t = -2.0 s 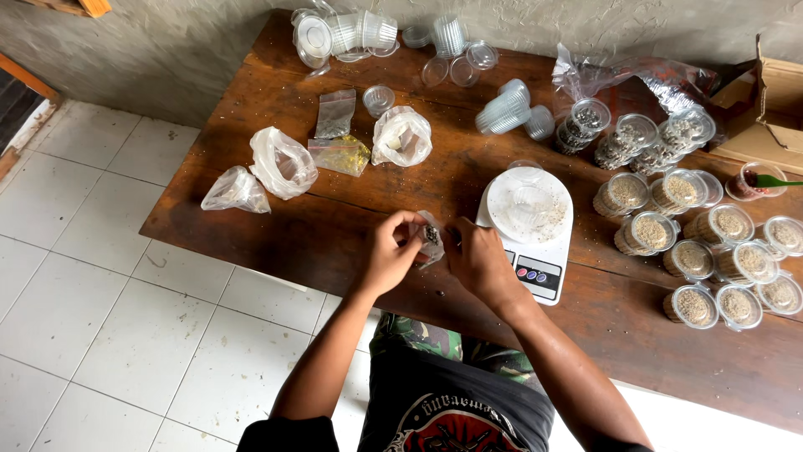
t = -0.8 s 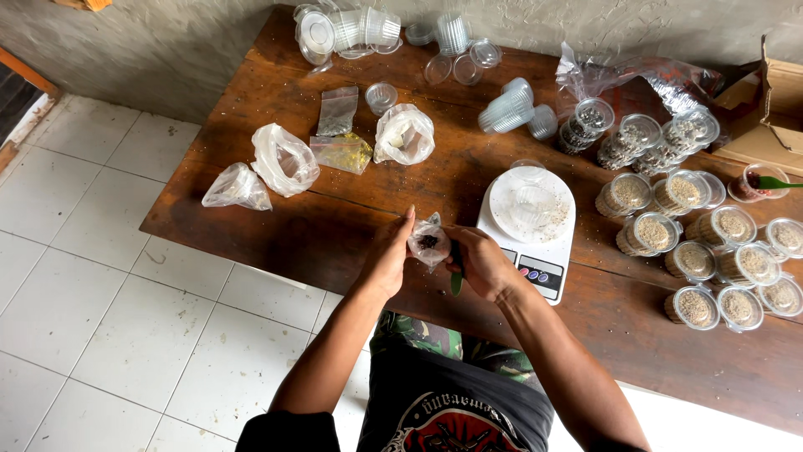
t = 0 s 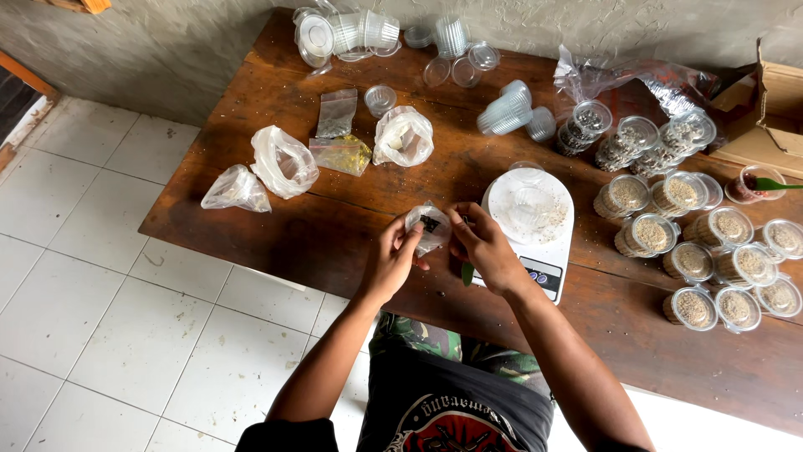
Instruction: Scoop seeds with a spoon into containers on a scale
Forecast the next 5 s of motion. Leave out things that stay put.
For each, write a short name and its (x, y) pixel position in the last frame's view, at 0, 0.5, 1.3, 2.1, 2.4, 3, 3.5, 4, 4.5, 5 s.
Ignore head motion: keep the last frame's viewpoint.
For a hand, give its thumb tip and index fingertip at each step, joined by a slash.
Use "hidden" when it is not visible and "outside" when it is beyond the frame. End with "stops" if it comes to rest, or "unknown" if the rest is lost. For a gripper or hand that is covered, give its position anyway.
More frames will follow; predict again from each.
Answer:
green plastic spoon: (467, 269) hidden hidden hidden (597, 230) (612, 226) (556, 228) (504, 229) (455, 230) (459, 227)
clear round plastic lid: (524, 168) (524, 168) (524, 168) (524, 168) (524, 168) (492, 175) stops
left hand: (419, 224)/(421, 211) (420, 216)/(421, 201) (420, 237)/(413, 243) (421, 232)/(422, 228) (415, 212)/(415, 198) (495, 170)/(483, 159) (488, 172)/(489, 161) (494, 174)/(495, 161) (490, 171)/(491, 158) (488, 169)/(488, 157)
right hand: (451, 213)/(442, 214) (441, 221)/(437, 211) (439, 229)/(425, 227) (436, 234)/(439, 226) (506, 213)/(523, 192) (548, 229)/(544, 218) (492, 229)/(487, 212) (446, 223)/(445, 226) (465, 218)/(461, 226) (474, 216)/(468, 222)

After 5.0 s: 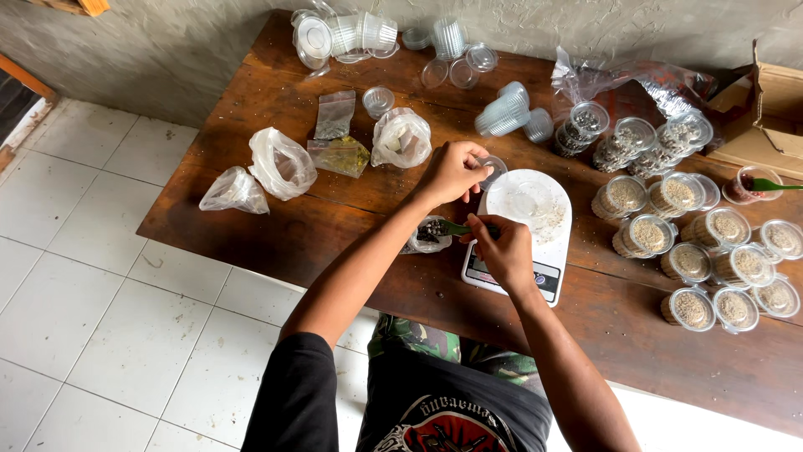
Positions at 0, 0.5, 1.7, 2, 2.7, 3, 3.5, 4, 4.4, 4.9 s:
green plastic spoon: (457, 229) (474, 223) (556, 199) (552, 200) (551, 198) (551, 196) (470, 230) (447, 225) (438, 238) (434, 245)
left hand: (485, 171)/(486, 158) (485, 171)/(485, 157) (495, 168)/(492, 156) (493, 163)/(477, 154) (487, 167)/(459, 146) (460, 220)/(431, 169) (432, 255)/(426, 224) (438, 242)/(429, 224) (411, 223)/(413, 217) (410, 213)/(417, 210)
right hand: (471, 218)/(465, 223) (496, 214)/(487, 222) (569, 203)/(568, 202) (565, 203)/(565, 200) (566, 201)/(566, 199) (565, 200)/(566, 198) (493, 238)/(488, 231) (467, 236)/(459, 231) (459, 249)/(447, 247) (451, 251)/(447, 257)

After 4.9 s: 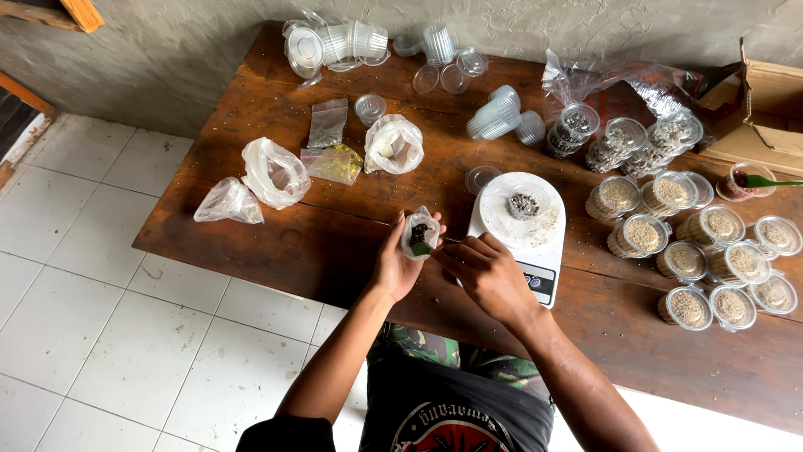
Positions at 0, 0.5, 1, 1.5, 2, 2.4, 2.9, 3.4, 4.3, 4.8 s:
small plastic bag of dark seeds: (419, 235) (419, 236) (425, 237) (428, 237) (437, 235) (450, 236) (447, 234) (448, 237) (448, 227) (434, 223)
green plastic spoon: (427, 250) (426, 249) (436, 235) (441, 249) (451, 241) (462, 241) (469, 242) (473, 240) (500, 223) (553, 208)
left hand: (404, 219)/(411, 215) (413, 227)/(415, 199) (413, 228)/(409, 205) (424, 234)/(411, 206) (425, 223)/(416, 199) (436, 215)/(437, 200) (435, 219)/(433, 196) (429, 214)/(433, 200) (427, 199)/(444, 201) (410, 199)/(436, 198)
right hand: (443, 256)/(440, 261) (439, 263)/(442, 267) (459, 255)/(448, 247) (451, 258)/(447, 254) (460, 240)/(452, 245) (475, 239)/(482, 240) (491, 235)/(482, 262) (501, 233)/(491, 258) (530, 219)/(517, 241) (586, 208)/(569, 228)

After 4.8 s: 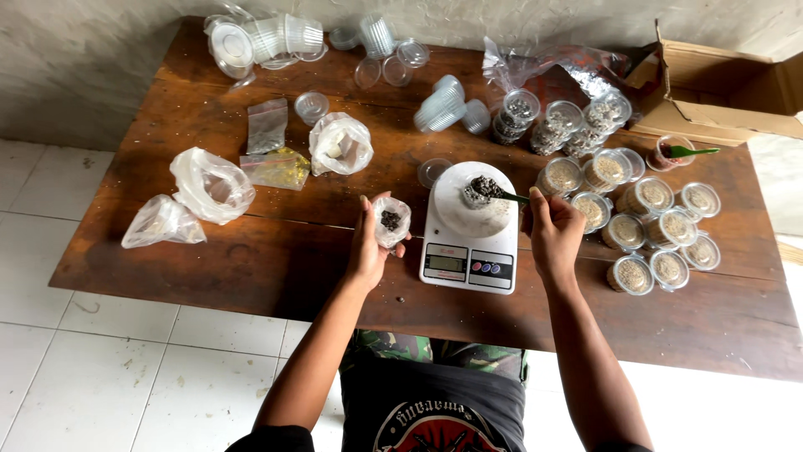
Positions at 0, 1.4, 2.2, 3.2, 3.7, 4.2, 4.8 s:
small plastic bag of dark seeds: (390, 221) (393, 224) (405, 230) (396, 228) stops
green plastic spoon: (504, 195) (495, 184) (414, 232) (412, 239) (417, 236) (419, 231) (424, 226)
left hand: (362, 198)/(390, 195) (369, 205)/(390, 197) (383, 223)/(394, 195) (389, 217)/(384, 190) (375, 213)/(378, 195) (371, 209)/(378, 193) (369, 208)/(379, 195)
right hand: (535, 192)/(521, 213) (530, 195)/(524, 206) (434, 240)/(435, 244) (430, 238)/(422, 257) (437, 233)/(431, 251) (441, 227)/(435, 246) (444, 224)/(439, 242)

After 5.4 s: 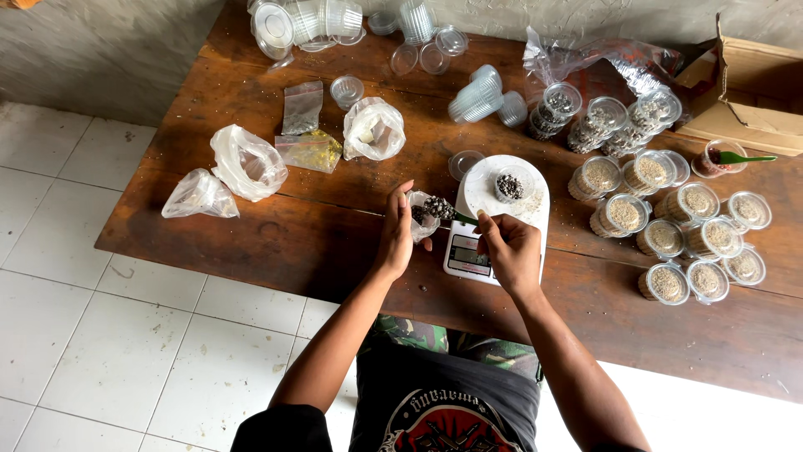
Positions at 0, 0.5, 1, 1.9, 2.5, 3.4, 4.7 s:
green plastic spoon: (458, 216) (515, 199) (540, 189) (538, 185) (455, 219) (443, 229) (468, 217)
left hand: (394, 196)/(403, 185) (398, 195)/(409, 184) (397, 197)/(408, 185) (397, 197)/(408, 185) (401, 198)/(413, 185) (413, 210)/(411, 184) (397, 204)/(399, 187)
right hand: (482, 215)/(475, 234) (538, 199)/(527, 217) (568, 192)/(556, 208) (554, 200)/(555, 207) (485, 231)/(485, 238) (462, 226)/(461, 245) (493, 215)/(488, 231)

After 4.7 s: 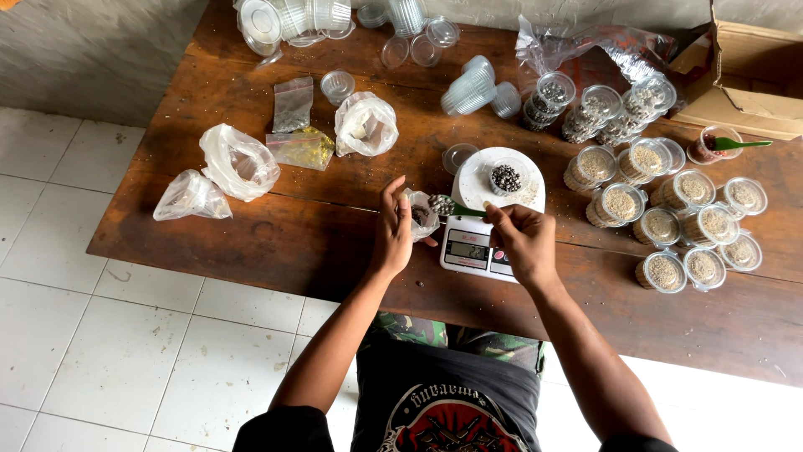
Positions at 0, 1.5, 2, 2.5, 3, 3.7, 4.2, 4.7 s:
green plastic spoon: (463, 211) (536, 171) (484, 197) (431, 222) (433, 227) (446, 219) (441, 222) (451, 217)
left hand: (391, 199)/(393, 182) (401, 199)/(403, 180) (398, 195)/(403, 179) (407, 202)/(410, 179) (412, 205)/(414, 178) (395, 199)/(398, 182) (408, 197)/(408, 175) (399, 197)/(402, 182)
right hand: (488, 208)/(483, 224) (559, 186)/(559, 192) (515, 205)/(516, 212) (447, 234)/(447, 238) (452, 223)/(452, 244) (472, 216)/(469, 231) (464, 220)/(464, 236) (478, 214)/(476, 231)

